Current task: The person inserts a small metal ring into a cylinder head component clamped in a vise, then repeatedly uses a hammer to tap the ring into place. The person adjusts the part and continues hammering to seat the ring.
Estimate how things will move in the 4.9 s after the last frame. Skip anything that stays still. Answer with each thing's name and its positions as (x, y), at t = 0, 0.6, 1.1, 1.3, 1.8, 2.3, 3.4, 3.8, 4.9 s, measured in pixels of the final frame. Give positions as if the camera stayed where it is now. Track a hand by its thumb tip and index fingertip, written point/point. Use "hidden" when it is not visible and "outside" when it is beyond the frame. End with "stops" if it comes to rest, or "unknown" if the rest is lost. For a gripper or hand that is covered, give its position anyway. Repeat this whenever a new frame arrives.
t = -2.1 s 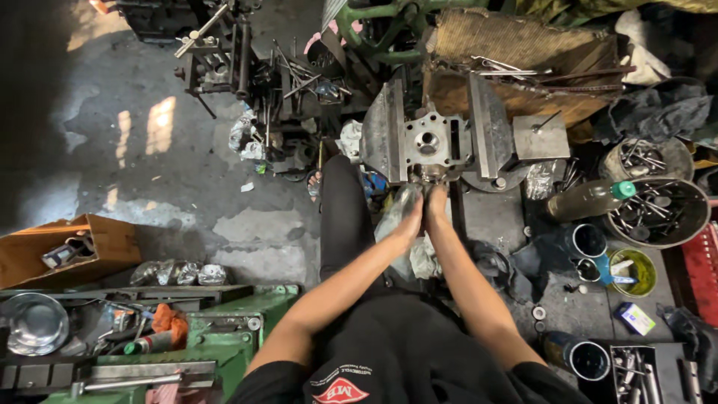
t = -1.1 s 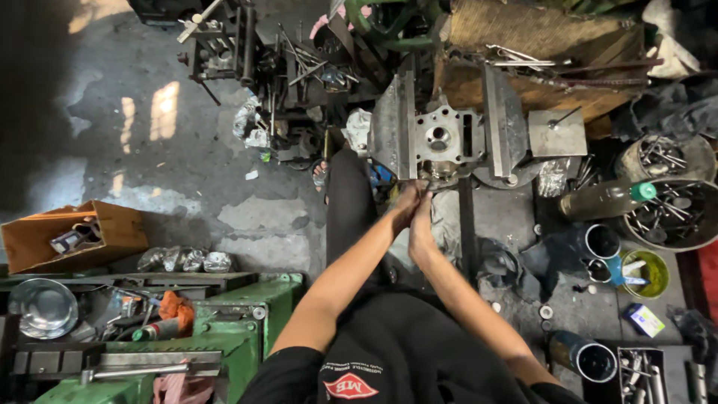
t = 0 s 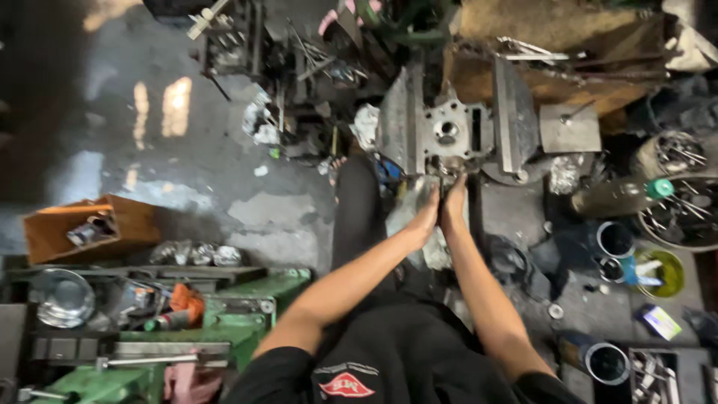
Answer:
thin dark rod tool: (441, 196) (433, 183) (438, 179) (442, 182) (435, 180) hidden hidden hidden (437, 176)
left hand: (435, 175)/(443, 184) (436, 170)/(445, 177) (435, 165)/(449, 177) (435, 165)/(448, 176) (440, 164)/(451, 172) (432, 162)/(444, 163) (433, 159)/(447, 162) (436, 161)/(451, 164) (433, 165)/(449, 170)
right hand: (454, 167)/(429, 170) (450, 168)/(432, 168) (452, 167)/(430, 168) (449, 162)/(428, 163) (450, 159)/(429, 156) (450, 159)/(428, 154) (452, 164)/(432, 158) (454, 162)/(436, 159) (448, 173)/(432, 170)

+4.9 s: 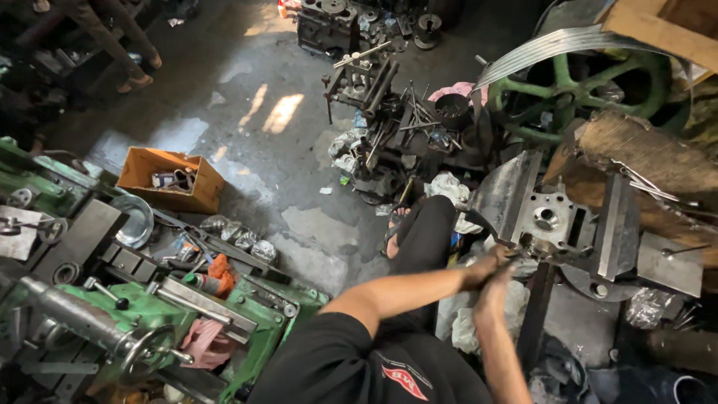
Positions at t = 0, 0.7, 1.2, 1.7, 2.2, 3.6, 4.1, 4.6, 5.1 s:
thin dark rod tool: (510, 261) (511, 269) (505, 271) (500, 273) (504, 276) (508, 278) (512, 278) (510, 278) (506, 272)
left hand: (512, 249)/(523, 261) (508, 251)/(515, 263) (512, 256)/(514, 270) (506, 261)/(509, 273) (508, 265)/(509, 272) (507, 255)/(515, 265) (509, 258)/(507, 266) (513, 257)/(517, 271) (513, 256)/(515, 261)
right hand: (524, 263)/(504, 255) (524, 265)/(502, 256) (522, 265)/(502, 260) (534, 265)/(517, 260) (541, 268)/(512, 255) (538, 259)/(505, 249) stops

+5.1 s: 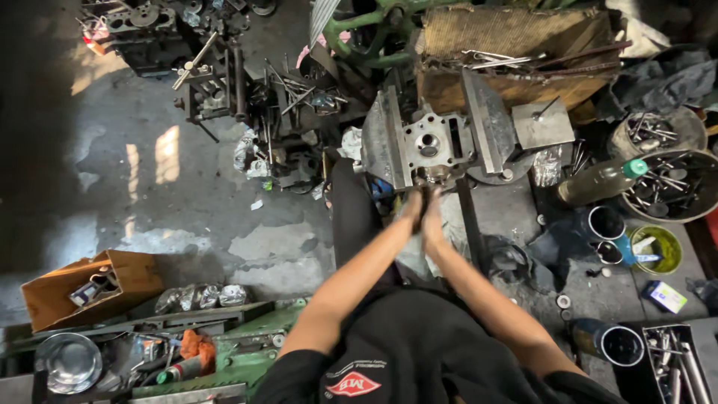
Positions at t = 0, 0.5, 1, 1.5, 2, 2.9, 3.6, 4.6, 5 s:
thin dark rod tool: (426, 198) (422, 199) (423, 199) (428, 197) (427, 200) (430, 205) (431, 208) (435, 212) (430, 203)
left hand: (425, 179)/(431, 181) (429, 182)/(436, 187) (428, 179)/(436, 182) (425, 179)/(435, 185) (405, 217)/(415, 215) (423, 239)/(432, 240) (427, 242)/(434, 245) (431, 247)/(439, 249) (430, 248)/(438, 250)
right hand: (441, 175)/(422, 171) (439, 176)/(422, 176) (438, 177)/(418, 176) (439, 178)/(420, 179) (423, 202)/(416, 210) (425, 213)/(419, 222) (432, 213)/(422, 223) (438, 217)/(434, 215) (425, 213)/(437, 198)

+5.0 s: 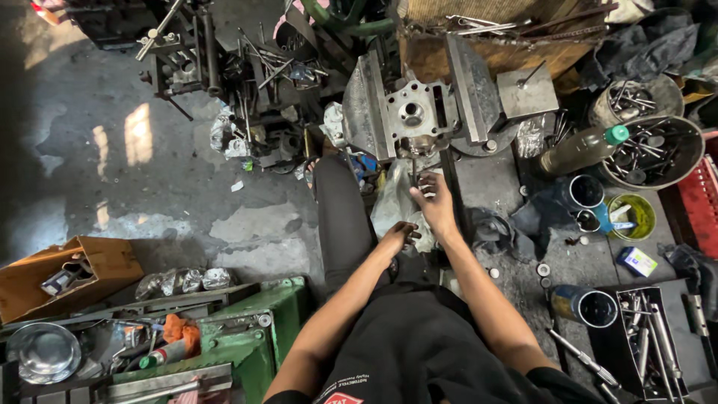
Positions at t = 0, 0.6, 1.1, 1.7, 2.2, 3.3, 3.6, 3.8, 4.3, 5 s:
right hand: (409, 186)/(421, 170) (410, 182)/(415, 174) (412, 184)/(412, 177) (418, 188)/(420, 173) (417, 186)/(420, 174) (418, 183)/(415, 176) (416, 182)/(412, 178) (414, 183)/(410, 176) (410, 194)/(403, 187) (406, 195)/(405, 192)

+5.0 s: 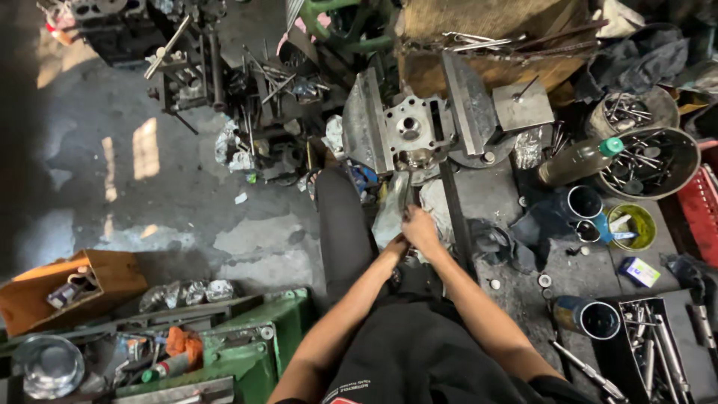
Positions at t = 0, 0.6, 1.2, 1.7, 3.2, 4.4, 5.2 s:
thin dark rod tool: (407, 196) (413, 196) (412, 188) (408, 176) (415, 187) hidden hidden
left hand: (420, 227)/(425, 226) (416, 229)/(419, 227) (384, 204)/(391, 200) (413, 159)/(423, 163) (409, 172)/(420, 183) (413, 168)/(422, 175) (416, 179)/(429, 193)
right hand: (407, 208)/(406, 204) (409, 212)/(408, 208) (411, 205)/(411, 196) (422, 155)/(401, 156) (413, 158)/(403, 165) (415, 160)/(405, 162) (419, 170)/(407, 169)

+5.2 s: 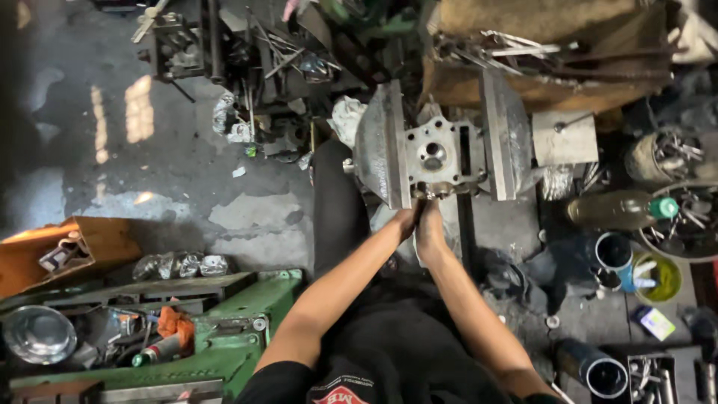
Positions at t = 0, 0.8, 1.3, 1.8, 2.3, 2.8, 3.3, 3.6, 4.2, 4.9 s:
left hand: (429, 194)/(440, 206) (424, 198)/(433, 209) (423, 192)/(433, 202) (421, 187)/(428, 195) (422, 192)/(423, 195) (419, 188)/(420, 188) (422, 190)/(422, 189) (419, 189)/(423, 191) (420, 193)/(429, 198) (423, 194)/(431, 196)
right hand: (434, 186)/(419, 182) (436, 193)/(422, 195) (434, 186)/(418, 184) (431, 177)/(421, 176) (431, 179)/(418, 180) (426, 183)/(416, 186) (427, 181)/(418, 183) (425, 174)/(416, 185) (441, 177)/(423, 175) (430, 180)/(418, 184)

